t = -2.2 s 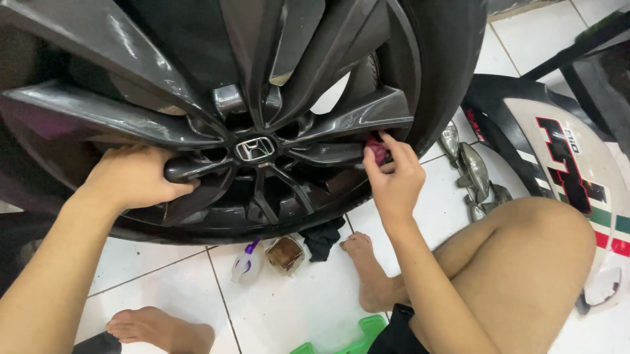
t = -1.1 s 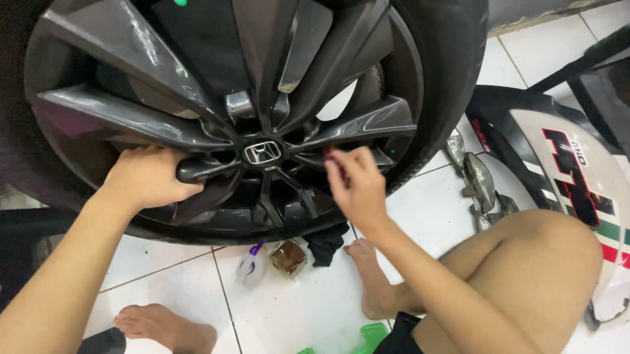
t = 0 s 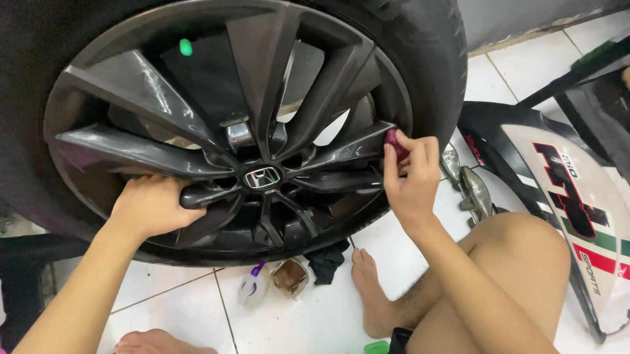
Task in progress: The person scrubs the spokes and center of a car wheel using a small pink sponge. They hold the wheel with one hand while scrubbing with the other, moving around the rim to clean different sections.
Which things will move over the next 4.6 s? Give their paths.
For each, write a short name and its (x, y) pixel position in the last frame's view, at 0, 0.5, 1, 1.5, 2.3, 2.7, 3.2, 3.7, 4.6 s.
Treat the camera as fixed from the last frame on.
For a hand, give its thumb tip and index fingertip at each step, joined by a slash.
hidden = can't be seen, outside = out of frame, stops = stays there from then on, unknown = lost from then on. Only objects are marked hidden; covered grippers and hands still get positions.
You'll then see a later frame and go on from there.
small pink sponge: (395, 142) (404, 150) (389, 134) (390, 117) (389, 106) (390, 94) (373, 80) (332, 110) (321, 104)
right hand: (392, 146)/(397, 134) (400, 155)/(408, 147) (389, 143)/(391, 130) (394, 128)/(387, 120) (388, 112)/(386, 106) (392, 99)/(391, 91) (372, 85)/(379, 70) (328, 115)/(327, 107) (322, 111)/(314, 99)

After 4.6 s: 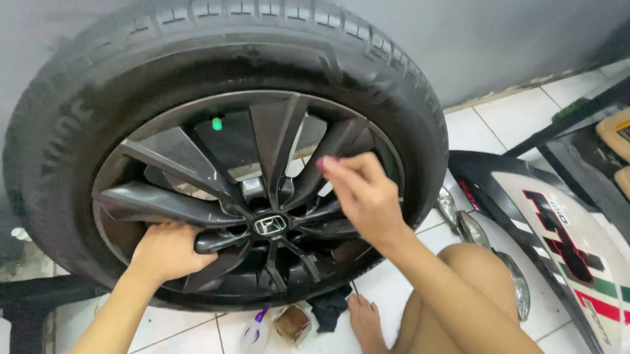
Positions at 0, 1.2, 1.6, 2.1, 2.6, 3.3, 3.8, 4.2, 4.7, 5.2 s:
small pink sponge: (325, 164) (290, 201) (306, 173) (292, 195) (289, 208) (276, 204) (266, 192) (259, 155) (271, 127) (256, 156)
left hand: (221, 251)/(198, 243) (224, 247)/(205, 236) (216, 249)/(200, 234) (243, 259)/(236, 222) (247, 258)/(239, 225) (246, 251)/(209, 234) (243, 245)/(224, 219) (247, 245)/(225, 221) (245, 245)/(226, 218) (243, 245)/(223, 225)
right hand: (326, 170)/(319, 161) (295, 208)/(291, 205) (306, 176)/(303, 169) (295, 201)/(291, 193) (288, 213)/(285, 206) (277, 209)/(273, 201) (269, 200)/(265, 198) (266, 158)/(256, 154) (272, 129)/(274, 115) (263, 158)/(260, 155)

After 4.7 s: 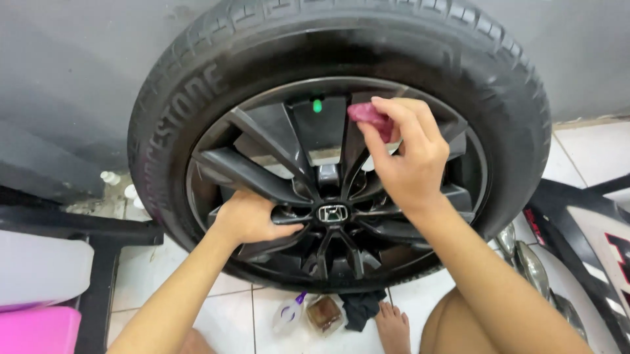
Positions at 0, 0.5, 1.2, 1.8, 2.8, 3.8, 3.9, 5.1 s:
small pink sponge: (368, 115) (346, 142) (334, 151) (344, 153) (324, 169) (284, 147) (287, 153) (276, 113)
left hand: (306, 226)/(288, 197) (305, 226)/(285, 203) (304, 226)/(284, 205) (304, 224)/(283, 205) (301, 227)/(277, 209) (303, 225)/(279, 207) (303, 224)/(279, 208) (302, 226)/(275, 214)
right hand: (366, 117)/(376, 103) (351, 145)/(352, 140) (338, 157)/(340, 154) (349, 158)/(352, 154) (326, 171)/(331, 171) (290, 150)/(290, 146) (294, 155)/(292, 152) (284, 118)/(283, 111)

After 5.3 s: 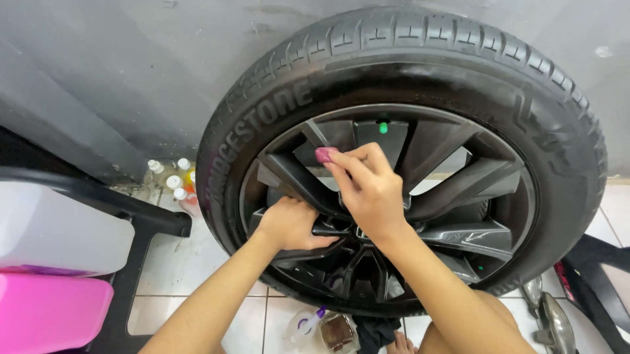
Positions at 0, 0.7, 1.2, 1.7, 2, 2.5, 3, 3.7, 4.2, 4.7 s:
small pink sponge: (325, 154) (354, 191) (366, 189) (366, 198) (367, 196) (367, 203) (368, 216) (371, 223) (367, 243) (367, 236)
right hand: (329, 159)/(328, 156) (359, 195)/(362, 193) (368, 189)/(372, 186) (361, 212)/(372, 181) (358, 210)/(368, 182) (367, 216)/(370, 191) (369, 229)/(367, 211) (368, 232)/(372, 217) (370, 256)/(369, 248) (372, 247)/(367, 240)

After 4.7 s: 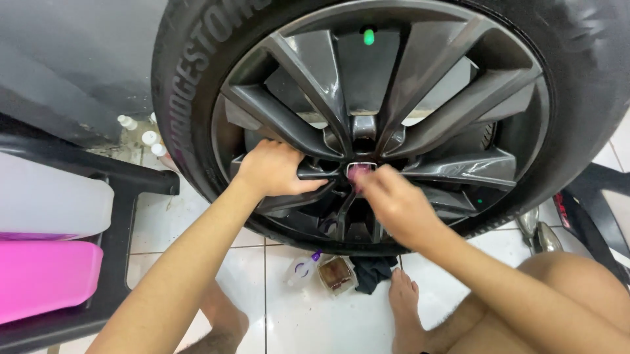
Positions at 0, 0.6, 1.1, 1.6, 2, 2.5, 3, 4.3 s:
small pink sponge: (358, 175) (345, 189) (359, 188) (359, 186) (373, 171) (376, 156) (383, 146) (397, 139)
right hand: (364, 186)/(359, 179) (348, 198)/(348, 196) (362, 199)/(361, 191) (362, 193)/(367, 185) (377, 181)/(375, 173) (378, 166)/(378, 159) (380, 155)/(380, 149) (400, 145)/(401, 134)

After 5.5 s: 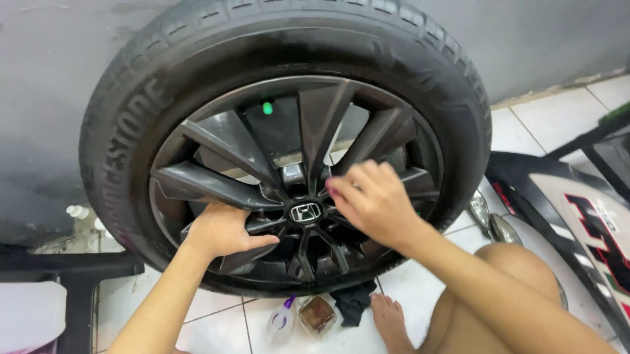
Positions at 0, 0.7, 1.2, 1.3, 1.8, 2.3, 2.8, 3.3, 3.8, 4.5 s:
small pink sponge: (332, 185) (332, 178) (413, 137) (400, 151) (373, 134) (313, 121) (305, 139) (309, 152) (287, 173) (290, 182)
left hand: (282, 237)/(261, 204) (280, 236)/(257, 208) (283, 238)/(261, 203) (283, 238)/(262, 202) (281, 238)/(258, 205) (277, 239)/(250, 212) (278, 238)/(255, 209) (281, 239)/(253, 214) (279, 239)/(253, 216) (282, 240)/(257, 209)
right hand: (336, 188)/(333, 186) (333, 180)/(334, 175) (408, 139)/(414, 142) (399, 156)/(397, 164) (368, 135)/(372, 135) (320, 124)/(312, 124) (312, 147)/(301, 141) (311, 158)/(309, 152) (292, 170)/(287, 166) (294, 184)/(292, 181)

